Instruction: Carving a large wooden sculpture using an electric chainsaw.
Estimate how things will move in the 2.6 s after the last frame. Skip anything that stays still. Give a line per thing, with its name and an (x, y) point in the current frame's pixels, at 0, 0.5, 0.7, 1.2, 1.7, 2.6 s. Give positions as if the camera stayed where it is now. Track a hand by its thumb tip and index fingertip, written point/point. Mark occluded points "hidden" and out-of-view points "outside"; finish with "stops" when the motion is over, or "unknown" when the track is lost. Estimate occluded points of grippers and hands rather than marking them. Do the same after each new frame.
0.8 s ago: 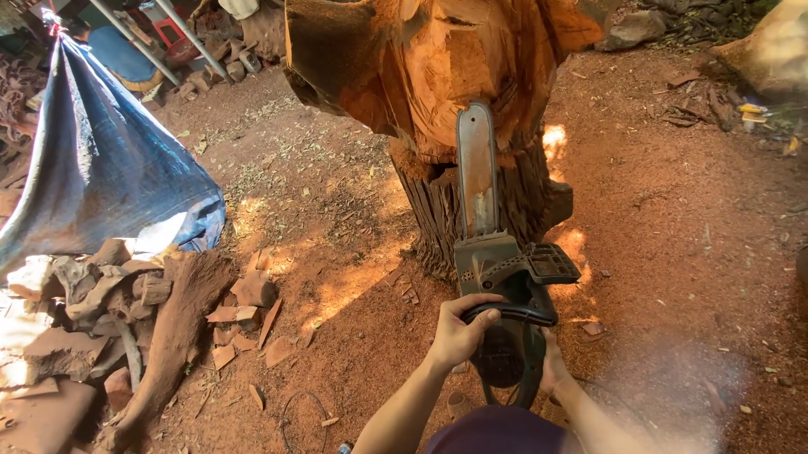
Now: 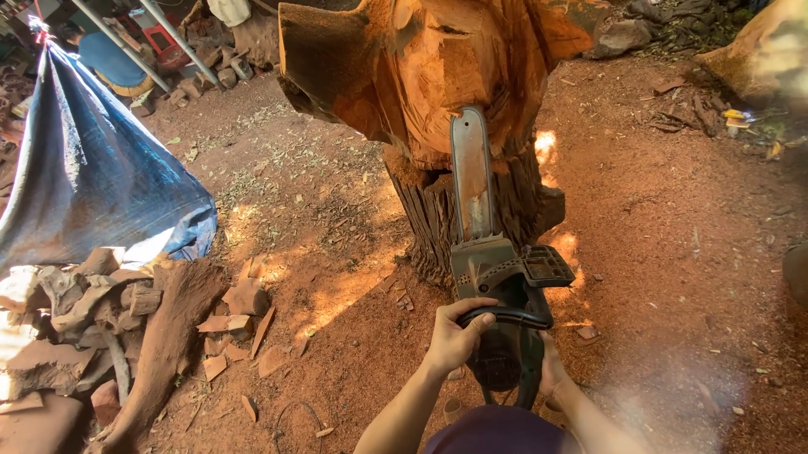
left hand: (493, 315)/(498, 305) (490, 316)/(495, 306) (487, 317)/(492, 306) (458, 331)/(455, 327) (450, 327)/(449, 333) (454, 318)/(448, 320)
right hand: (540, 327)/(509, 327) (541, 329)/(507, 330) (543, 327)/(514, 346) (544, 332)/(521, 346) (556, 345)/(532, 346) (532, 333)/(530, 333)

